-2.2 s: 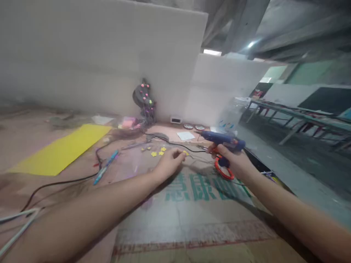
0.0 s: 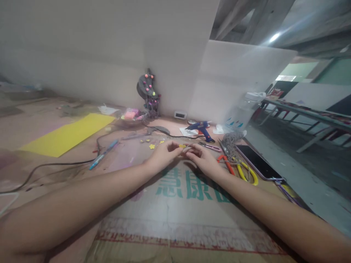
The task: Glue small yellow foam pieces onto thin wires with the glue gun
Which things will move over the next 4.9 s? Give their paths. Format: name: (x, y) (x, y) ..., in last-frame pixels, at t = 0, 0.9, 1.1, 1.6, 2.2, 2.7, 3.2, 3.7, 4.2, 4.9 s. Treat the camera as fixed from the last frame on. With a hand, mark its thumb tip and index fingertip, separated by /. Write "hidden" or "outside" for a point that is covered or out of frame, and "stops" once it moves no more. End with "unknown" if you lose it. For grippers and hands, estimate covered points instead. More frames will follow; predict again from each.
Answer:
yellow foam flower on thin wire: (183, 147) (185, 152) (185, 152) (188, 151) (186, 159) (187, 164) (191, 157) (190, 153) stops
left hand: (183, 149)/(181, 151) (188, 153)/(182, 155) (189, 154)/(182, 157) (188, 152)/(183, 157) (185, 156)/(193, 149) (189, 159)/(193, 154) unknown
right hand: (185, 154)/(183, 147) (187, 152)/(188, 155) (188, 152)/(188, 155) (190, 150)/(189, 156) (187, 157)/(186, 161) (188, 161)/(189, 165) (191, 153)/(192, 159) (191, 149)/(192, 155) stops

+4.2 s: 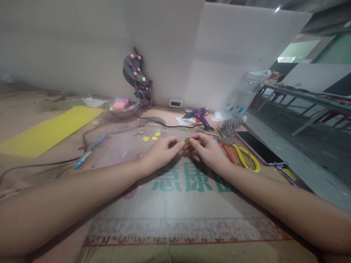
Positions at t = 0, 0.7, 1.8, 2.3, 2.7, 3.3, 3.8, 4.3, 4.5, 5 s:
left hand: (185, 143)/(182, 151) (185, 144)/(183, 144) (185, 149)/(183, 152) (185, 147)/(183, 150) (185, 146)/(183, 148) (184, 141)/(183, 146) (182, 139)/(183, 146) (184, 141)/(183, 145) (182, 139)/(184, 146) (178, 136)/(178, 139)
right hand: (188, 138)/(188, 143) (187, 140)/(187, 144) (188, 141)/(187, 147) (188, 141)/(187, 145) (187, 141)/(188, 146) (187, 143)/(187, 149) stops

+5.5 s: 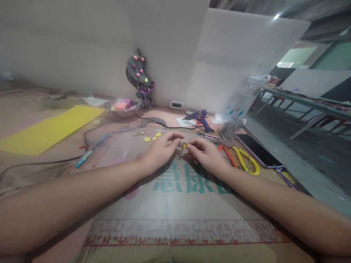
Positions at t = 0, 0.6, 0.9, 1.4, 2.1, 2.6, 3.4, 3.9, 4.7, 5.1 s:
pink thread snips: (209, 137) (209, 137) (209, 137) (209, 137) (209, 137) (209, 137) (209, 137) (209, 137) (208, 136) (221, 117)
left hand: (180, 139)/(183, 139) (186, 142)/(183, 149) (183, 140)/(181, 149) (185, 142)/(182, 150) (185, 143)/(183, 149) (186, 143)/(184, 149) (184, 142)/(182, 149) (186, 144)/(184, 150) stops
right hand: (187, 146)/(187, 150) (187, 146)/(186, 150) (187, 146)/(187, 151) (187, 146)/(186, 150) (188, 145)/(188, 150) (188, 145)/(188, 150) (188, 144)/(188, 151) (189, 142)/(190, 151) (208, 138)/(204, 135) (219, 121)/(214, 119)

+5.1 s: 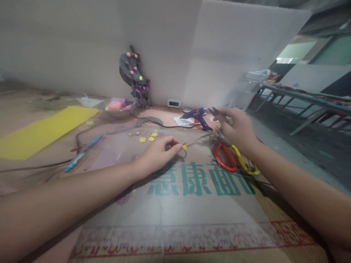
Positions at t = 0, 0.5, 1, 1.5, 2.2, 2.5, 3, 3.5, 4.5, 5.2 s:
pink thread snips: (218, 115) (217, 118) (195, 139) (190, 142) (190, 143) (190, 143) (192, 141) (190, 143) (188, 146) (190, 142)
left hand: (182, 145)/(180, 150) (181, 145)/(182, 146) (178, 142)/(181, 142) (179, 142)/(180, 145) (181, 144)/(181, 147) (180, 144)/(181, 146) (180, 143)/(181, 144) (174, 144)/(178, 142) (174, 145)/(177, 144) (177, 143)/(178, 143)
right hand: (216, 119)/(211, 117) (215, 115)/(206, 118) (195, 144)/(186, 134) (191, 146)/(185, 137) (192, 145)/(185, 140) (192, 145)/(186, 141) (193, 143)/(187, 137) (191, 147)/(186, 140) (189, 148)/(184, 143) (190, 147)/(185, 138)

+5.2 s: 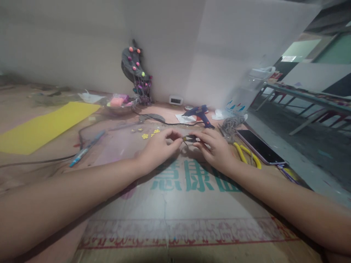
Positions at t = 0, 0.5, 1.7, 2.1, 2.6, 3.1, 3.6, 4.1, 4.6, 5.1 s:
left hand: (181, 140)/(181, 140) (182, 142)/(182, 143) (184, 143)/(184, 143) (184, 140)/(183, 142) (184, 141)/(184, 143) (183, 141)/(184, 143) (184, 140)/(184, 142) (184, 140)/(184, 142) (184, 141)/(184, 142) (186, 143)/(187, 145)
right hand: (194, 144)/(189, 135) (194, 143)/(188, 136) (195, 142)/(189, 137) (194, 143)/(189, 136) (193, 144)/(189, 137) (194, 143)/(188, 138) (194, 143)/(188, 136) (195, 140)/(189, 132) (195, 135)/(190, 130) (190, 147)/(188, 149)

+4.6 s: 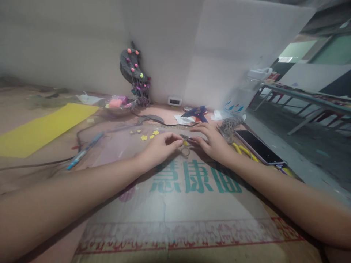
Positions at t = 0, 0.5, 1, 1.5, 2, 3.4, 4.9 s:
blue hot glue gun: (198, 113) (198, 113) (198, 113) (198, 113) (201, 111) (210, 139) (207, 141)
yellow foam flower on thin wire: (185, 143) (187, 145) (186, 144) (184, 140) (185, 141) (179, 131) (178, 131)
left hand: (183, 142)/(183, 143) (185, 144)/(186, 146) (184, 143)/(183, 147) (182, 139)/(180, 145) (181, 139)/(180, 144) (176, 132)/(174, 137) (177, 131)/(175, 137)
right hand: (194, 136)/(189, 131) (189, 148)/(187, 150) (193, 143)/(189, 144) (212, 117)/(210, 112) (198, 120)/(200, 119) (203, 144)/(205, 144) (200, 146)/(203, 146)

